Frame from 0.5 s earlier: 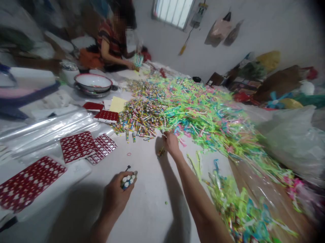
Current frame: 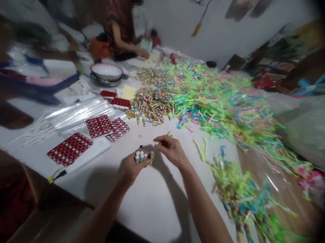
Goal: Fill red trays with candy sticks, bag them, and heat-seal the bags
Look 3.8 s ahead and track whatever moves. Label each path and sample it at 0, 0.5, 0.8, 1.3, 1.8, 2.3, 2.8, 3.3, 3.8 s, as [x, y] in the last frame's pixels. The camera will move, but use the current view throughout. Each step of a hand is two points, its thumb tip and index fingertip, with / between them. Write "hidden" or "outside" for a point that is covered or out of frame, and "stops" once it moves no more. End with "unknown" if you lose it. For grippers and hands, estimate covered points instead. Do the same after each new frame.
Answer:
bunch of small candy tubes: [143, 157] [153, 182] [149, 176] [151, 156] [158, 173] [165, 184] [165, 199] [171, 213] [175, 227]
green ribbon candy stick: [198, 149] [198, 149] [198, 149] [201, 151] [205, 154] [174, 188] [173, 181] [191, 196] [190, 198]
left hand: [149, 159]/[147, 155] [155, 184]/[158, 178] [156, 180]/[155, 171] [159, 159]/[158, 152] [149, 173]/[154, 177] [176, 187]/[169, 182] [180, 209]/[171, 194] [187, 226]/[177, 210] outside/[184, 234]
right hand: [158, 143]/[155, 140] [163, 176]/[162, 175] [161, 174]/[155, 170] [188, 123]/[184, 123] [212, 160]/[215, 168] [187, 194]/[179, 189] [186, 203]/[184, 200] [201, 212]/[199, 209] [205, 227]/[196, 221]

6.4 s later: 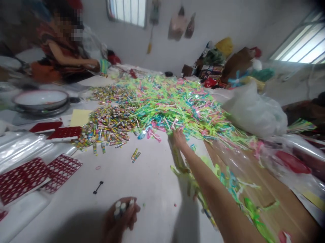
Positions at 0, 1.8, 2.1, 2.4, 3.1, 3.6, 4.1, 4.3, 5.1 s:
bunch of small candy tubes: [124, 207] hidden [109, 229] outside outside outside outside outside outside
pink ribbon candy stick: hidden [138, 203] [149, 220] [152, 239] [157, 236] [154, 239] [195, 213] [196, 214] [204, 218]
pink ribbon candy stick: hidden hidden hidden [124, 209] [124, 209] [124, 209] [124, 209] [124, 209] [133, 220]
right hand: [174, 138]/[172, 135] [148, 211]/[146, 195] [137, 223]/[136, 220] outside/[132, 237] outside/[143, 237] outside/[143, 240] [186, 223]/[186, 206] [170, 200]/[169, 187] [129, 234]/[131, 228]

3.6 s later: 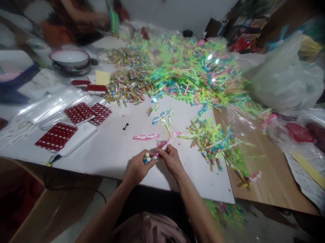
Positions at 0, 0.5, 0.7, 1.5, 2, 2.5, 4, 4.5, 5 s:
bunch of small candy tubes: [147, 159] [134, 154] [129, 151] [141, 152] [150, 153] [151, 156] [147, 157] [149, 159] [151, 154]
pink ribbon candy stick: [166, 145] [194, 137] [195, 138] [200, 140] stops
pink ribbon candy stick: [146, 137] [146, 137] [146, 137] [152, 138] [167, 135] [169, 139] hidden hidden hidden
pale green ribbon candy stick: [167, 128] [167, 128] [167, 128] [167, 128] hidden hidden [165, 139] [167, 140] [168, 140]
right hand: [158, 149]/[158, 148] [187, 142]/[188, 138] [177, 134]/[177, 128] [150, 143]/[151, 143] [161, 144]/[162, 145] [166, 146]/[165, 146] [165, 137]/[165, 138] [167, 137]/[169, 140] [167, 138]/[166, 141]

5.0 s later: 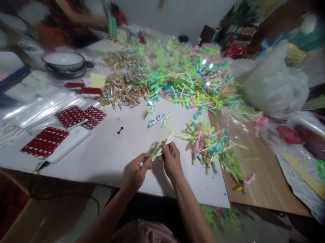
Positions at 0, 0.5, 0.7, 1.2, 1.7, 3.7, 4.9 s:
red perforated tray: [71, 117] [71, 117] [71, 117] [71, 117] [71, 117] [75, 123] [148, 174]
bunch of small candy tubes: [145, 160] [148, 154] [141, 150] hidden hidden hidden hidden
bright green ribbon candy stick: [166, 121] [166, 121] [165, 123] [159, 140] [172, 161] hidden [184, 174]
right hand: [162, 144]/[161, 146] [174, 121]/[170, 118] [166, 122]/[164, 122] [156, 140]/[159, 136] [173, 153]/[175, 149] unknown

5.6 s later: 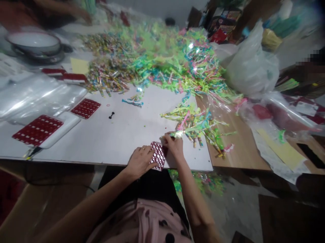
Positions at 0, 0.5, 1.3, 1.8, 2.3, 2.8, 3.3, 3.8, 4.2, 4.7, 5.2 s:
red perforated tray: [158, 155] [154, 155] [158, 144] [156, 141] [154, 138] [156, 140] [159, 135] stops
pink ribbon candy stick: [183, 123] [183, 123] [179, 126] [172, 127] [157, 135] [147, 123] [147, 123] hidden hidden hidden hidden
bright green ribbon candy stick: [174, 136] [171, 142] [146, 125] [147, 122] [146, 124] [139, 121] [139, 121] hidden hidden hidden hidden
yellow-green ribbon candy stick: hidden hidden hidden hidden hidden hidden [164, 118] [170, 121] [160, 138] [148, 134] hidden
yellow-green ribbon candy stick: hidden hidden hidden hidden hidden hidden hidden hidden hidden [180, 110] [146, 134]
left hand: [157, 164]/[154, 153] [153, 157]/[154, 155] [151, 144]/[151, 143] [151, 152]/[152, 142] [148, 150]/[151, 148] [148, 147]/[150, 145] [134, 121]/[131, 114] [151, 114]/[159, 108] [153, 111]/[157, 106] [153, 107]/[157, 104] [151, 104]/[155, 104]
right hand: [165, 135]/[164, 137] [160, 147]/[153, 143] [174, 130]/[175, 133] [154, 136]/[154, 139] [150, 136]/[149, 138] [156, 130]/[154, 127] [167, 131]/[165, 131] [161, 133]/[159, 135] [153, 140]/[149, 139] [181, 117]/[177, 115] [147, 137]/[147, 136]

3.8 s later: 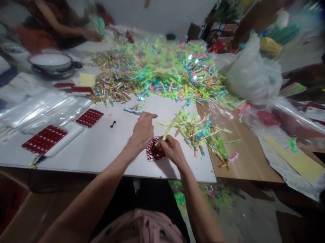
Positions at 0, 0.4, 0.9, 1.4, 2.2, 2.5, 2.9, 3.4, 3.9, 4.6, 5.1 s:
red perforated tray: [155, 149] [155, 149] [155, 149] [155, 149] [155, 149] [155, 149] [155, 146] [156, 142] [153, 141] [148, 142] [150, 137]
pink ribbon candy stick: hidden hidden hidden hidden hidden hidden hidden [138, 129] [140, 132] [123, 130] [132, 122]
yellow-green ribbon candy stick: [167, 131] [158, 148] [145, 144] hidden hidden hidden hidden hidden hidden hidden hidden
yellow-green ribbon candy stick: hidden hidden [179, 119] [146, 143] hidden hidden hidden hidden hidden hidden hidden
yellow-green ribbon candy stick: [166, 124] [166, 124] [166, 124] [166, 124] [167, 133] [159, 140] [146, 147] [143, 139] [144, 141] [127, 142] [136, 134]
yellow-green ribbon candy stick: hidden hidden hidden hidden hidden hidden hidden [176, 129] [161, 153] [131, 148] [139, 140]
green ribbon candy stick: hidden hidden hidden hidden hidden hidden hidden hidden hidden [177, 113] [151, 126]
left hand: [148, 124]/[156, 118] [150, 121]/[154, 116] [150, 118]/[154, 114] [148, 115]/[153, 115] [151, 117]/[153, 113] [151, 117]/[153, 113] [155, 118]/[152, 111] [140, 150]/[142, 147] [145, 153]/[147, 149] [131, 150]/[133, 153] [139, 145]/[141, 147]
right hand: [160, 142]/[158, 144] [152, 149]/[148, 148] [181, 126]/[177, 123] [146, 146]/[146, 145] [158, 142]/[157, 142] [148, 148]/[148, 149] [160, 141]/[160, 137] [173, 138]/[173, 132] [154, 153]/[151, 150] [176, 110]/[173, 111] [164, 134]/[163, 133]

